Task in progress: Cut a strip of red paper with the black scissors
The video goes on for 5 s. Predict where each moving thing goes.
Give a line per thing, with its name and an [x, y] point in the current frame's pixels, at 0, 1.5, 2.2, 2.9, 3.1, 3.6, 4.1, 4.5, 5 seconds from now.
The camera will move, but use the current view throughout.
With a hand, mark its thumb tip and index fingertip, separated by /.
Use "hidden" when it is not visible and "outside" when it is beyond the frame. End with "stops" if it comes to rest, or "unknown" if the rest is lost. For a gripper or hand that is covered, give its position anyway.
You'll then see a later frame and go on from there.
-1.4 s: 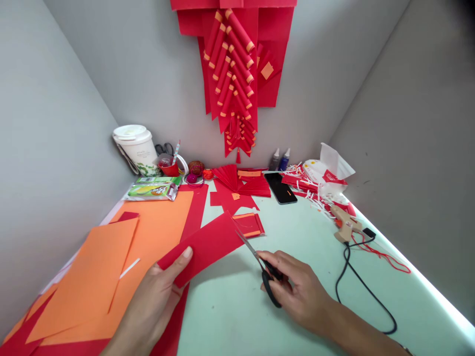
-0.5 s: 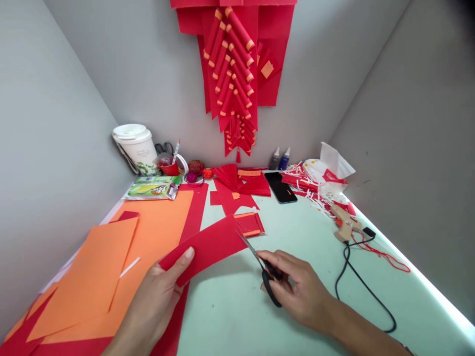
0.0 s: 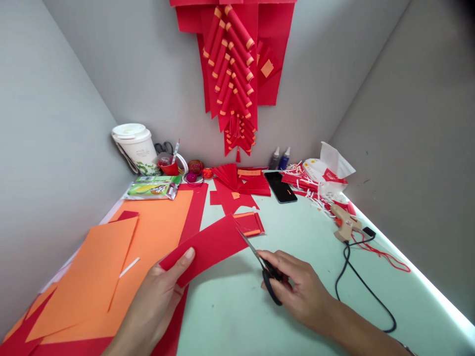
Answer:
black-handled scissors: [262, 263] [265, 262] [264, 261] [263, 260] [264, 260] [265, 258] [257, 274] [253, 287] [252, 290]
rectangular red paper piece: [206, 247] [213, 252] [213, 253] [214, 254] [215, 253] [214, 256] [200, 288] [194, 310] [191, 321]
left hand: [196, 252]/[204, 246] [204, 261]/[210, 252] [202, 260]/[210, 252] [204, 255]/[211, 244] [204, 253]/[212, 243] [204, 255]/[212, 241] [200, 266]/[211, 265] [204, 270]/[209, 289] [212, 268]/[217, 284]
right hand: [275, 281]/[257, 256] [275, 277]/[258, 252] [274, 276]/[257, 253] [272, 274]/[256, 250] [273, 273]/[256, 250] [271, 271]/[256, 250] [264, 287]/[245, 267] [261, 302]/[239, 278] [259, 303]/[238, 281]

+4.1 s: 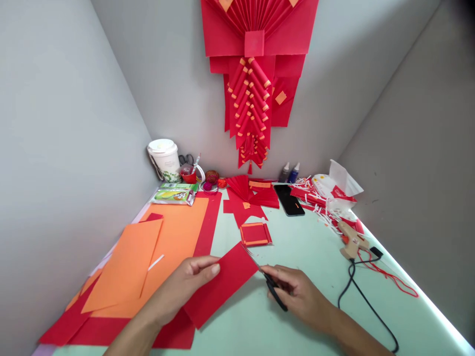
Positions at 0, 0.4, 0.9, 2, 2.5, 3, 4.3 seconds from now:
black-handled scissors: [266, 278] [262, 289] [261, 292] [260, 294] [261, 295] stops
rectangular red paper piece: [220, 284] [215, 300] [212, 309] [209, 315] [207, 316] [200, 302] [203, 299]
left hand: [220, 266]/[228, 266] [223, 269]/[226, 286] [230, 268]/[232, 283] [225, 270]/[224, 290] [224, 272]/[225, 289] [215, 263]/[208, 281] [220, 262]/[220, 277]
right hand: [271, 290]/[256, 271] [268, 303]/[250, 280] [266, 304]/[249, 283] [267, 307]/[248, 285] [267, 309]/[248, 289] [269, 314]/[254, 294] [273, 309]/[254, 292]

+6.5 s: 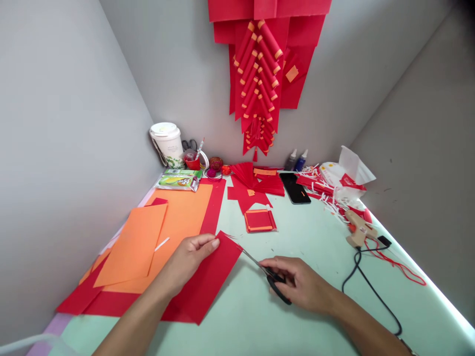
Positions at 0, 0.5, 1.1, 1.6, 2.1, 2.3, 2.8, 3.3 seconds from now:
black-handled scissors: [266, 272] [268, 272] [266, 270] [267, 272] [266, 272] [266, 271] [269, 262] [262, 265]
left hand: [220, 242]/[217, 256] [221, 242]/[215, 258] [222, 243]/[213, 260] [224, 244]/[219, 259] [224, 244]/[220, 259] [225, 244]/[220, 258] [222, 242]/[222, 245] [205, 240]/[209, 230]
right hand: [276, 287]/[259, 270] [275, 287]/[258, 270] [276, 286]/[258, 269] [276, 286]/[258, 265] [276, 286]/[257, 266] [277, 287]/[257, 266] [281, 279]/[269, 262] [280, 280]/[263, 268]

